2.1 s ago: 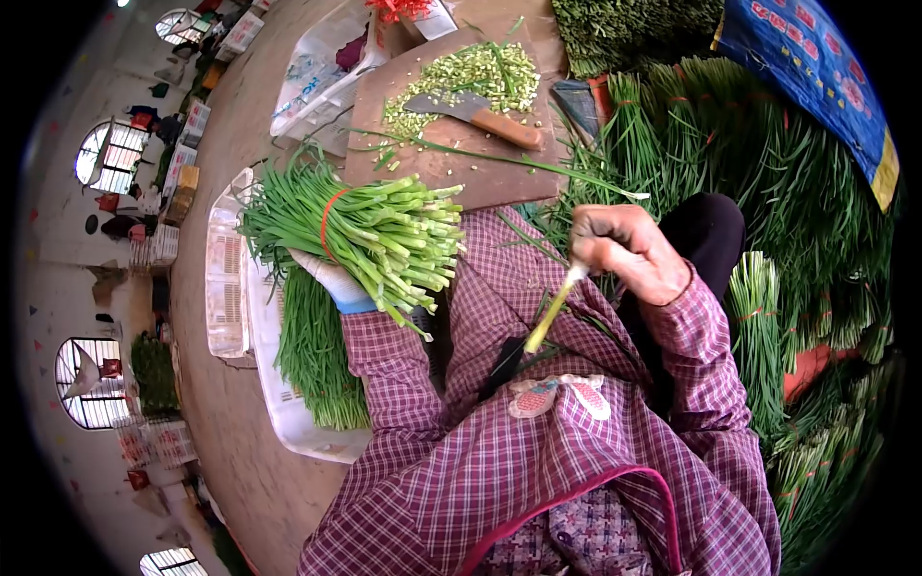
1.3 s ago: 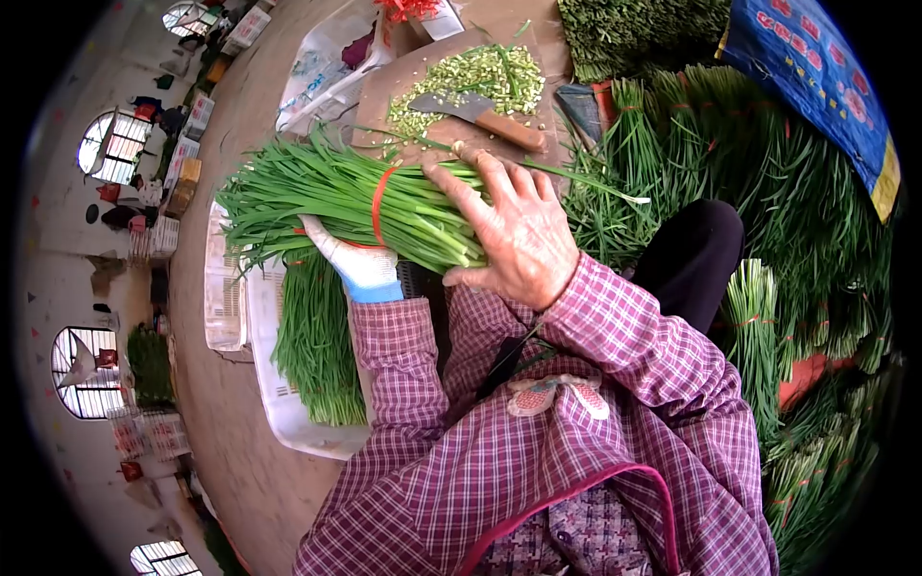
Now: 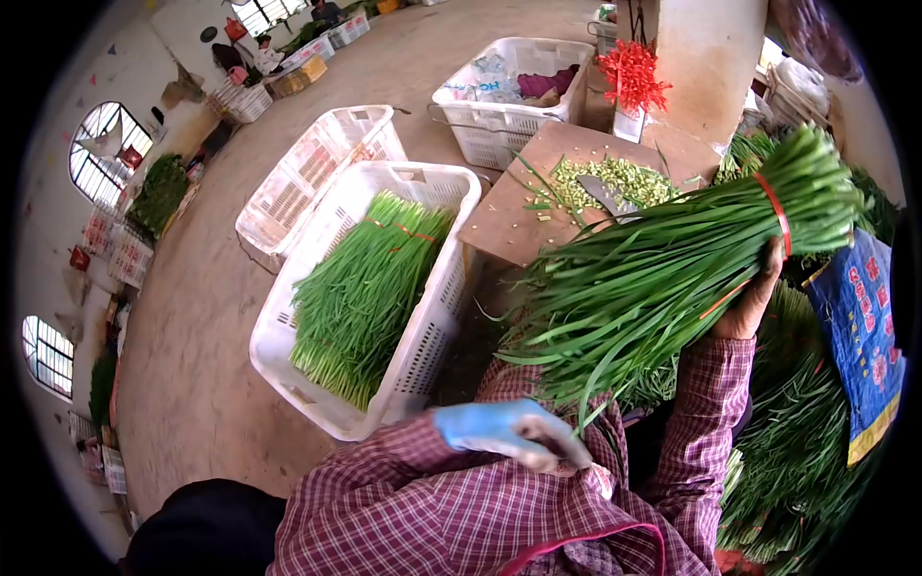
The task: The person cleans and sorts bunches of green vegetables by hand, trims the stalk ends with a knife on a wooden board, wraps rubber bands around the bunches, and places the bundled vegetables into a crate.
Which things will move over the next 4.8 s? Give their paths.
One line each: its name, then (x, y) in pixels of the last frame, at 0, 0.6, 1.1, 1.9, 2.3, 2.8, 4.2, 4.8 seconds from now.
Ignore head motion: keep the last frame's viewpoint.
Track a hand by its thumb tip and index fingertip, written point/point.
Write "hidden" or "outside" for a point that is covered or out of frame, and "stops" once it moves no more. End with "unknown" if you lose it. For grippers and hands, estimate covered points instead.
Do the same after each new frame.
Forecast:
bunch of garlic chives with red band: (691, 252) (570, 314) (586, 314) (595, 317) (703, 188) (587, 162) (285, 179) (317, 247)
left hand: (552, 471)/(580, 459) (552, 292)/(566, 247) (544, 300)/(554, 303) (599, 299)/(601, 248) (752, 278)/(664, 83) (607, 213)/(564, 142) (369, 217)/(369, 233) (373, 218)/(371, 232)
right hand: (775, 249)/(748, 214) (572, 324)/(571, 274) (619, 178)/(634, 156) (720, 157)/(680, 58) (664, 273)/(704, 206) (668, 188)/(682, 130) (328, 144)/(304, 122) (331, 215)/(304, 207)

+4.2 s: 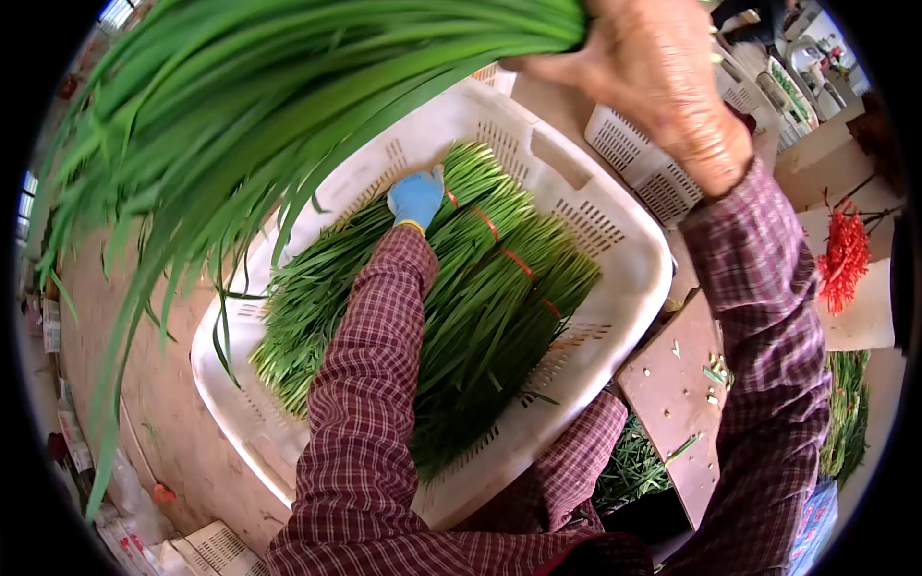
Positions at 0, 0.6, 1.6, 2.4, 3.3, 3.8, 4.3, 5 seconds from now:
bunch of garlic chives with red band: (317, 79) (334, 202) (359, 208) (383, 208) (355, 210) stops
left hand: (439, 167)/(425, 187) (448, 178)/(434, 196) (455, 195)/(443, 195) (397, 197)/(376, 178) (394, 254)/(364, 194) (357, 314)/(340, 250) (311, 315)/(299, 267) (403, 308)/(418, 299)
right hand: (518, 54)/outside (386, 165)/(337, 130) (418, 167)/(383, 145) (420, 167)/(416, 148) (414, 241)/(414, 204) (359, 308)/(351, 275) (439, 521)/(428, 490) (547, 547)/(550, 528)

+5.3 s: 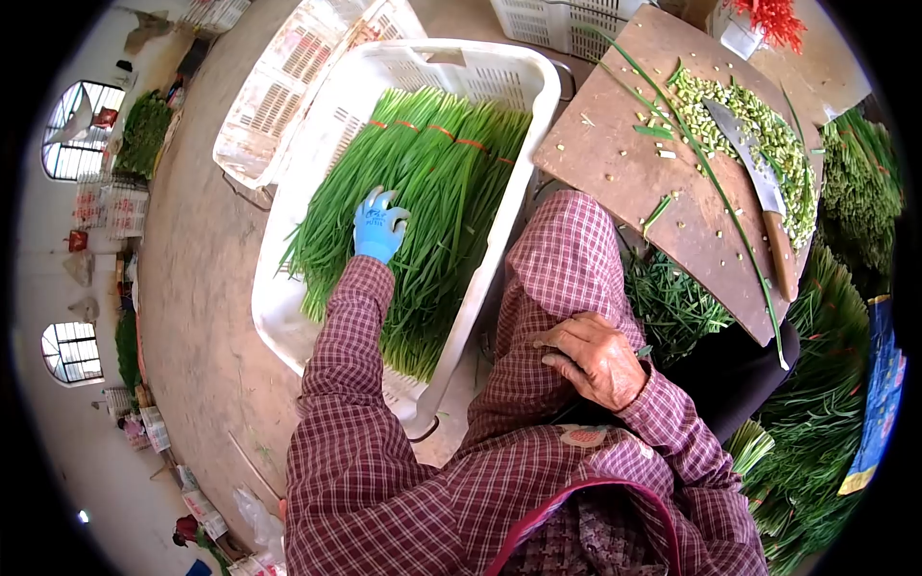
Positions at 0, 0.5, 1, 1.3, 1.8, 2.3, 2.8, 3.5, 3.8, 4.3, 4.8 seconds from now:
bunch of garlic chives with red band: hidden hidden (778, 279) (778, 279) (778, 279) (763, 261) (810, 299) (873, 420) (810, 401) (671, 174) (657, 200)
knife with wooden handle: (768, 197) (768, 197) (768, 197) (768, 197) (768, 197) (768, 197) (768, 197) (768, 197) (768, 204) (768, 214) (830, 250)
left hand: (401, 224)/(405, 218) (409, 224)/(403, 219) (406, 224)/(401, 225) (435, 259)/(419, 241) (683, 410)/(695, 392) (722, 342)/(727, 329) (731, 377)/(741, 345) unknown
right hand: (550, 363)/(538, 338) (552, 363)/(541, 339) (566, 365)/(574, 346) (740, 392)/(742, 377) (802, 330)/(804, 326) (764, 245)/(788, 259) (802, 299)/(829, 293) unknown

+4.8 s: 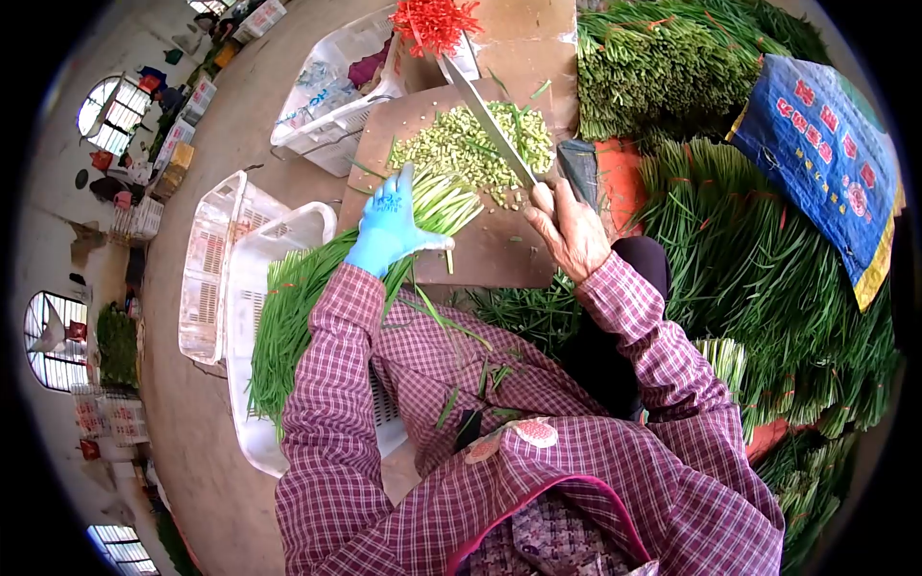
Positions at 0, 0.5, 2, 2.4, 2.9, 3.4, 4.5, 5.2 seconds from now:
bunch of garlic chives with red band: (367, 252) (368, 243) (383, 240) (395, 236) (372, 257) (329, 269) (288, 275) (330, 273)
knife with wooden handle: (511, 156) (496, 224) (492, 214) (461, 171) (479, 183) stops
left hand: (444, 250)/(406, 166) (460, 232)/(423, 176) (449, 225)/(423, 176) (450, 238)/(422, 166) (408, 304)/(421, 274) (303, 304)/(329, 259) (250, 299)/(268, 240) (310, 265)/(338, 250)
right hand: (531, 208)/(543, 183) (515, 270)/(533, 260) (504, 236)/(509, 227) (472, 181)/(477, 175) (382, 234)/(374, 217) (388, 286)/(330, 276) (377, 354)/(328, 328) (490, 196)/(495, 178)

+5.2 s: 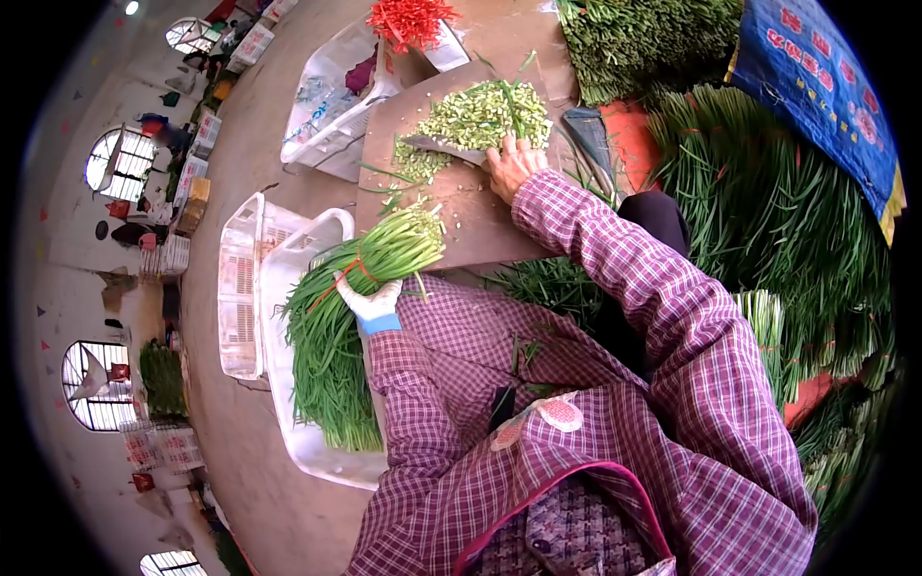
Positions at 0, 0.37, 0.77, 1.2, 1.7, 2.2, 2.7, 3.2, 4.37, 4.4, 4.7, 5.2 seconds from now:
bunch of garlic chives with red band: (353, 274) (356, 275) (356, 276) (338, 283) (318, 277) (298, 300) (265, 288) (281, 269) (291, 292) stops
knife with wooden handle: (478, 157) (458, 207) (435, 216) (446, 179) (403, 233) stops
left hand: (331, 268)/(357, 250) (332, 273)/(354, 251) (334, 274)/(354, 252) (310, 292)/(333, 267) (279, 307)/(298, 261) (278, 341)/(285, 282) (291, 331)/(302, 294) (321, 350)/(308, 318) (341, 348)/(331, 328) stops
right hand: (493, 174)/(495, 154) (472, 230)/(485, 217) (459, 243)/(461, 226) (457, 192)/(459, 159) (404, 286)/(415, 306) (411, 236)/(406, 197) (439, 298)/(440, 252) (311, 249)/(324, 191) (296, 233)/(290, 211) (295, 233)/(290, 210) (305, 243)/(299, 220) (307, 243)/(302, 227)

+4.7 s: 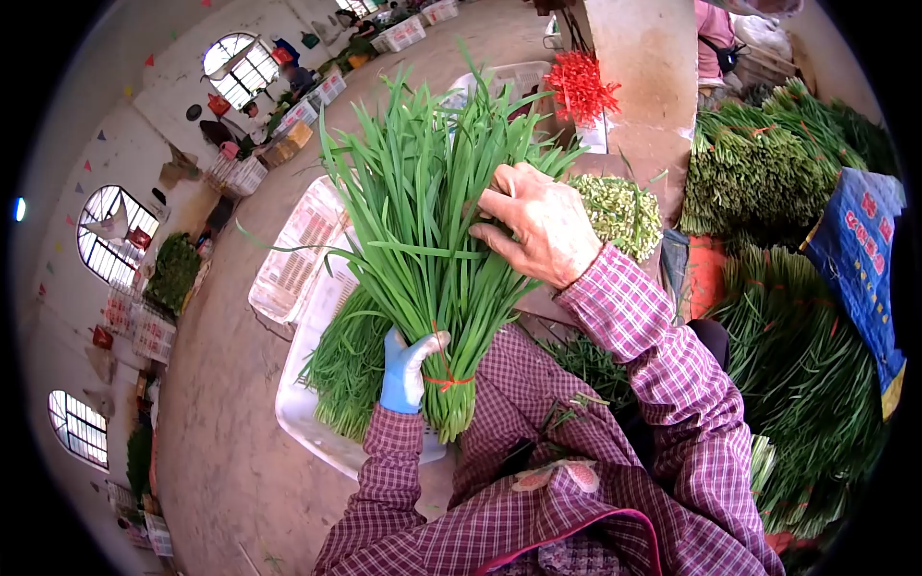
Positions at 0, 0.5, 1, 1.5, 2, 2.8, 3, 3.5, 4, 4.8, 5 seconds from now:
bunch of garlic chives with red band: (432, 266) (432, 268) (444, 260) (473, 258) (474, 257) (484, 255) (490, 257) (492, 258) (491, 258) (515, 262) (506, 264)
left hand: (433, 337)/(431, 317) (436, 339)/(431, 320) (441, 345)/(434, 323) (456, 361)/(447, 336) (460, 352)/(441, 322) (469, 357)/(443, 321) stops
right hand: (486, 231)/(495, 212) (483, 232)/(488, 218) (546, 150)/(553, 144) (506, 141)/(516, 126) (529, 157)/(542, 143) (565, 134)/(576, 114) (545, 167)/(552, 142) (548, 168)/(558, 168) (579, 141)/(594, 137) (594, 104)/(600, 96) (672, 57)/(654, 56)

